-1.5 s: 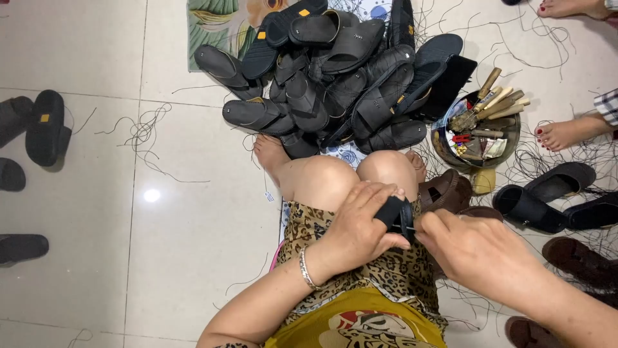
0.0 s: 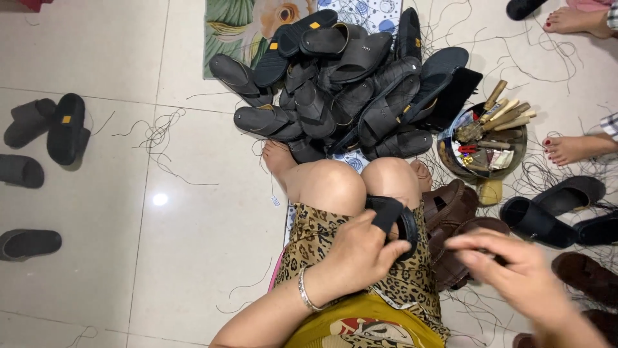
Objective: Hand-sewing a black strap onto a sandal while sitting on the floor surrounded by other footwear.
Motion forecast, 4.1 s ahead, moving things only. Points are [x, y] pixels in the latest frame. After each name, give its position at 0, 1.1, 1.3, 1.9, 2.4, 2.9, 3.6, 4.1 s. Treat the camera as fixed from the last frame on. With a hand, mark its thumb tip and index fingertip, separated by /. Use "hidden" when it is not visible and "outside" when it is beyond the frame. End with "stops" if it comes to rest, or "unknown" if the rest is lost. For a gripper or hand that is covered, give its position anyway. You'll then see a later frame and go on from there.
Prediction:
black thong sandal: [396, 228] [391, 236] [392, 234] [392, 236] [392, 236] [392, 236] [407, 240] [397, 237]
stitching awl: [488, 254] [457, 275] [445, 276] [444, 257] [444, 244] [451, 250] [462, 260] [426, 250]
black sewing thread: [433, 244] [423, 266] [401, 261] [401, 233] [344, 223] [272, 208] hidden hidden
left hand: [401, 245]/[393, 232] [380, 241]/[386, 235] [386, 263]/[392, 237] [364, 244]/[381, 240] [297, 184]/[315, 191] [225, 187]/[229, 195] [418, 265]/[400, 239] [384, 259]/[385, 249]
right hand: [464, 261]/[451, 246] [448, 273]/[454, 294] [428, 280]/[412, 262] [478, 236]/[475, 200] [451, 222]/[443, 247] [474, 272]/[449, 234] [474, 283]/[437, 243] [433, 257]/[434, 242]

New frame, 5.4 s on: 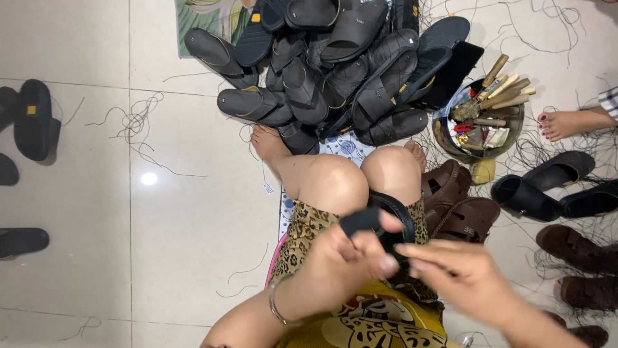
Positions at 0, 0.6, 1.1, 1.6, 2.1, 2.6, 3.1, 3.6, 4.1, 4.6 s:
stitching awl: [436, 266] hidden hidden [447, 239] [453, 243] [423, 233] [492, 250] [451, 264] [396, 255] hidden
black sewing thread: [394, 249] [357, 222] hidden hidden hidden hidden hidden [418, 257] [377, 242] hidden
left hand: [390, 262]/[399, 226] [305, 223]/[325, 227] [322, 197]/[331, 189] [219, 195]/[202, 197] [413, 253]/[389, 237] [390, 248]/[385, 244] [391, 238]/[387, 246] [365, 220]/[370, 203] [369, 249]/[374, 236] [341, 259]/[331, 259]
right hand: [416, 272]/[402, 250] [430, 249]/[423, 207] [455, 218]/[452, 249] [462, 258]/[426, 229] [482, 267]/[433, 229] [436, 245]/[428, 225] [531, 280]/[461, 239] [447, 261]/[449, 287] [403, 261]/[392, 243] [588, 150]/[585, 149]

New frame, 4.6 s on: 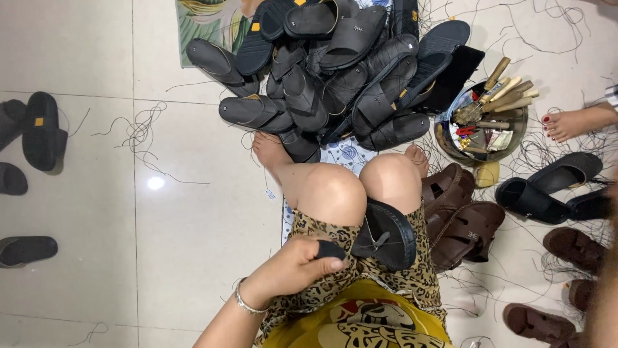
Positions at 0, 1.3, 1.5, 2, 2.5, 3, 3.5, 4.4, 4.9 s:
black thong sandal: [386, 235] [382, 213] [387, 206] [382, 193] [382, 195] [379, 188] [382, 193] [384, 202] [384, 202]
stitching awl: hidden hidden hidden [472, 240] [445, 247] [414, 245] [413, 241] [437, 270] [453, 288]
black sewing thread: hidden [196, 177] [195, 206] hidden hidden hidden hidden hidden [425, 270]
left hand: [343, 264]/[333, 263] [241, 184]/[231, 184] [275, 191]/[234, 177] [291, 228]/[282, 227] [403, 256]/[392, 205] [405, 252]/[401, 213] [392, 264]/[401, 254] [371, 227]/[378, 208] [361, 236]/[366, 225]
right hand: [595, 153]/[593, 151] [400, 226]/[400, 188] [432, 212]/[426, 188] [442, 239]/[463, 196] [451, 264]/[421, 240] [431, 255]/[428, 242] [428, 252]/[425, 228] [505, 305]/[509, 318] [441, 275]/[437, 284]

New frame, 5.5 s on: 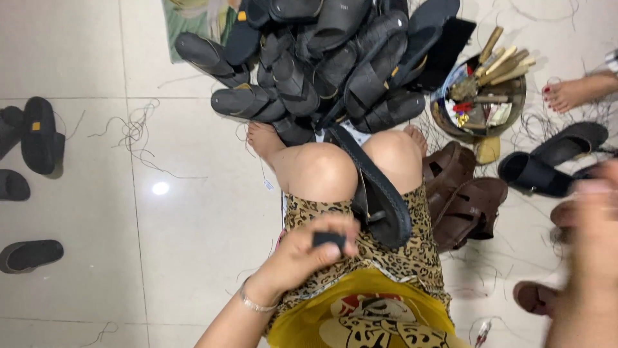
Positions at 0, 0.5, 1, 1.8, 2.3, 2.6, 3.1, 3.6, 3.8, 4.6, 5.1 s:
stitching awl: [444, 250] [437, 229] [430, 233] [420, 238] [420, 235] [505, 256] [445, 262] [446, 251] [446, 248] [469, 266] [440, 235]
black sewing thread: [361, 216] [316, 185] [280, 207] hidden hidden [439, 241] [411, 250] [381, 228] [370, 220] hidden hidden
left hand: [339, 253]/[349, 255] [253, 169]/[271, 184] [242, 193]/[242, 199] [407, 245]/[391, 216] [385, 246]/[393, 232] [387, 229]/[388, 214] [385, 235]/[393, 214] [364, 259]/[364, 252] [323, 216]/[342, 214] [389, 256]/[395, 243] [319, 208]/[307, 177]
right hand: [564, 207]/[572, 184] [438, 216]/[436, 241] [473, 246]/[450, 203] [432, 247]/[433, 230] [430, 239]/[426, 221] [508, 279]/[466, 239] [434, 266]/[413, 256] [537, 175]/[560, 148] [431, 250]/[421, 226] [439, 272]/[436, 253] [459, 254]/[420, 229]

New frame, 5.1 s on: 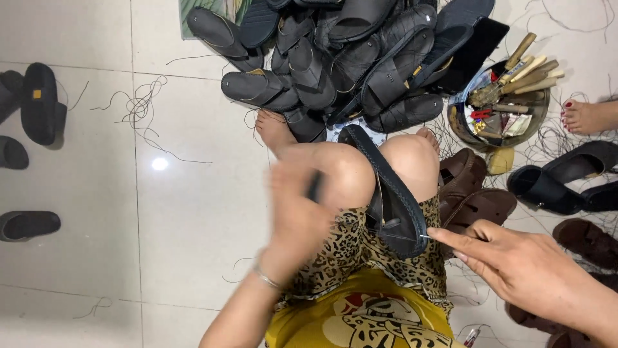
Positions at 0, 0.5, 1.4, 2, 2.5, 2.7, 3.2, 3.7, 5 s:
black thong sandal: [390, 193] [390, 184] [391, 188] [393, 194] [393, 194] [393, 194] [393, 194] [387, 188] [394, 178]
stitching awl: [454, 239] [437, 242] [480, 250] [459, 259] [449, 239] [446, 233] [436, 220] hidden [433, 252]
black sewing thread: hidden hidden hidden [421, 253] [394, 227] [385, 218] [308, 191] hidden hidden
left hand: [330, 204]/[320, 170] [419, 256]/[397, 231] [402, 236]/[400, 234] [388, 238]/[396, 214] [357, 260]/[356, 254] [321, 219]/[333, 232] [249, 171]/[266, 178] [244, 197]/[249, 189] [405, 263]/[400, 208]
right hand: [472, 259]/[433, 231] [469, 261]/[444, 233] [511, 277]/[460, 229] [449, 263]/[431, 257] [553, 174]/[573, 147] [434, 238]/[424, 220] [439, 195]/[434, 220] [399, 195]/[404, 166] [450, 273]/[420, 246]

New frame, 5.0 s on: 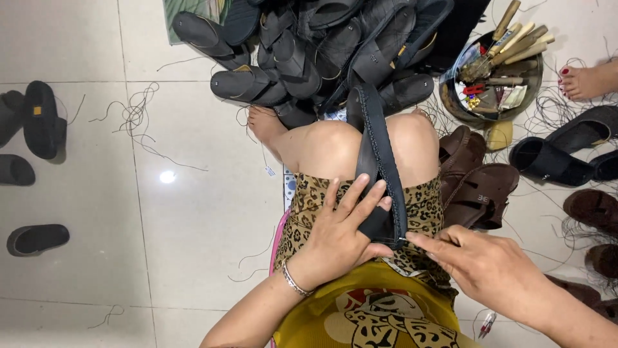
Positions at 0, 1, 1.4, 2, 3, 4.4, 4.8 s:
stitching awl: [427, 241] [408, 234] [449, 249] [449, 265] hidden [406, 240] [405, 235]
black sewing thread: hidden hidden hidden [418, 256] [322, 202] hidden hidden
left hand: [396, 252]/[388, 197] [389, 266]/[395, 253] [373, 235]/[380, 224] [366, 235]/[370, 221] [259, 168]/[278, 184] [403, 244]/[386, 206] [391, 286]/[392, 275]
right hand: [446, 262]/[413, 235] [422, 243]/[418, 227] [472, 269]/[430, 230] [432, 268]/[418, 266] [428, 234]/[433, 260] [433, 250]/[424, 236] [426, 246]/[418, 224]

